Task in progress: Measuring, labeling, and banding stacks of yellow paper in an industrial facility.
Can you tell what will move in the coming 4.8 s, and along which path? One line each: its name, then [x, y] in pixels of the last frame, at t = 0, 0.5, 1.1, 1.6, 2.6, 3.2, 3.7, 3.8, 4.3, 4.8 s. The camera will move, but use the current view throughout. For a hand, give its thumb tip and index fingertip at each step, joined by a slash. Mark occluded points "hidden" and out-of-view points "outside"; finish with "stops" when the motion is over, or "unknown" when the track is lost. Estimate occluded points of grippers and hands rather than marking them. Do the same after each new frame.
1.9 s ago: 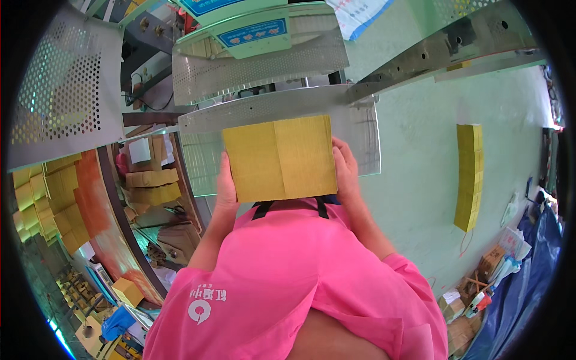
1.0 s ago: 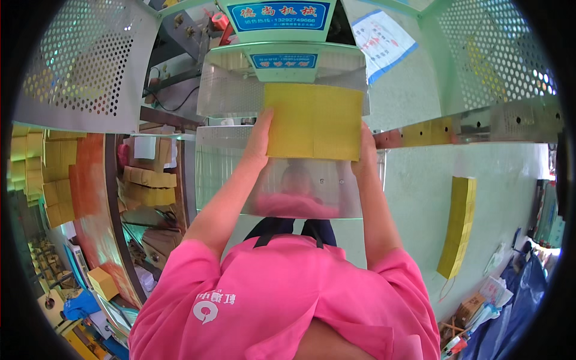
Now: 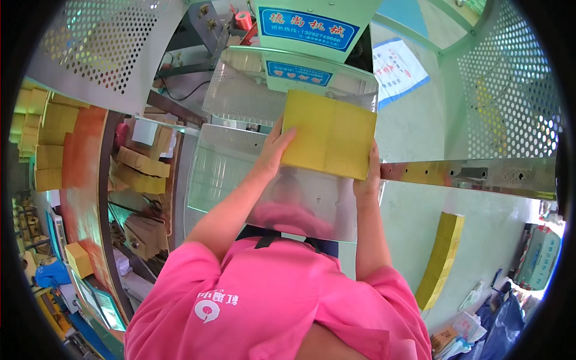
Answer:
stack of yellow paper: [328, 135] [331, 137] [332, 138] [327, 145] [289, 201] [300, 192] [307, 213] [306, 213] [309, 206] [335, 216]
left hand: [293, 129]/[293, 112] [297, 134]/[298, 120] [300, 135]/[302, 127] [290, 140]/[293, 131] [236, 178]/[241, 181] [245, 179]/[254, 160] [292, 223]/[303, 187] [290, 223]/[301, 189] [252, 214]/[258, 176] [273, 220]/[287, 193]
right hand: [375, 146]/[365, 131] [375, 154]/[365, 135] [368, 154]/[360, 139] [362, 156]/[362, 142] [337, 199]/[334, 204] [351, 196]/[351, 181] [308, 204]/[326, 176] [305, 205]/[324, 177] [367, 215]/[369, 200] [360, 227]/[358, 212]

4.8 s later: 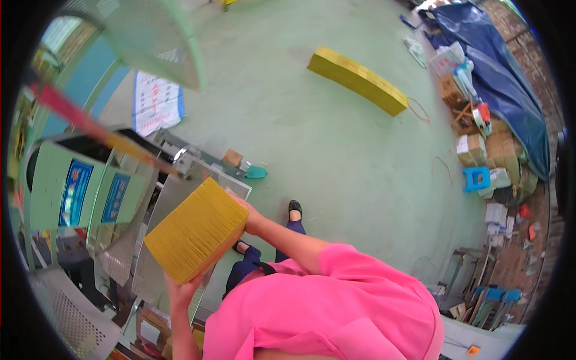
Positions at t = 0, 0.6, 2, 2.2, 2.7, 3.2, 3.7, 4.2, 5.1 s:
stack of yellow paper: [196, 229] [358, 146] [342, 53] [330, 61] [312, 76] [313, 79] [315, 70] [315, 70] hidden
left hand: [201, 276]/[183, 257] [332, 137]/[319, 134] [336, 49]/[323, 53] [324, 60]/[313, 64] [307, 75]/[300, 76] [309, 78]/[300, 77] [292, 90]/[282, 89] [361, 148]/[363, 153] [375, 278]/[368, 279]
right hand: [224, 201]/[214, 196] [377, 146]/[365, 149] [351, 67]/[346, 70] [338, 73]/[334, 76] [322, 86]/[320, 87] [324, 86]/[322, 89] [345, 76]/[341, 75] [348, 76]/[345, 78] [304, 221]/[303, 224]

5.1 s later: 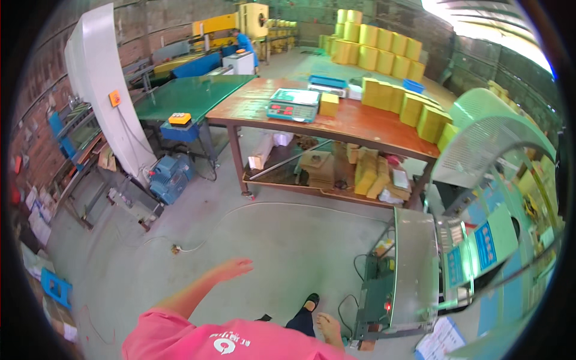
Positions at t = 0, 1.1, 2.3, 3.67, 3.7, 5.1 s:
small stack of white paper sheets: [306, 97] [313, 84] [303, 79] stops
left hand: [249, 268]/[248, 264] [309, 105]/[303, 103] [305, 96]/[303, 101] [309, 78]/[310, 78] [309, 78]/[311, 78] [305, 81]/[304, 79]
right hand: [321, 318]/[318, 315] [320, 124]/[316, 124] [310, 102]/[307, 102] [315, 80]/[313, 78] [315, 80]/[313, 78] [305, 93]/[305, 93]

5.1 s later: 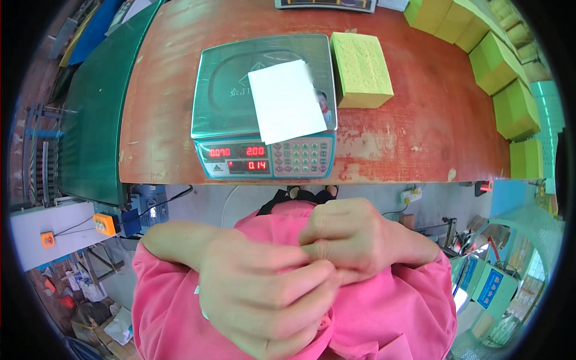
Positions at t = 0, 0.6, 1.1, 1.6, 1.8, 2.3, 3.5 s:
small stack of white paper sheets: [287, 101] [284, 99] [279, 94] stops
left hand: [315, 308]/[313, 311] [283, 100]/[278, 102] [276, 81]/[275, 98] [271, 78]/[277, 90] [272, 79]/[275, 92] [273, 88]/[275, 81] [272, 91]/[276, 92]
right hand: [315, 269]/[315, 254] [326, 130]/[327, 120] [295, 121]/[289, 115] [295, 119]/[289, 115] [297, 117]/[290, 114] [299, 109]/[292, 92] [291, 94]/[299, 85]

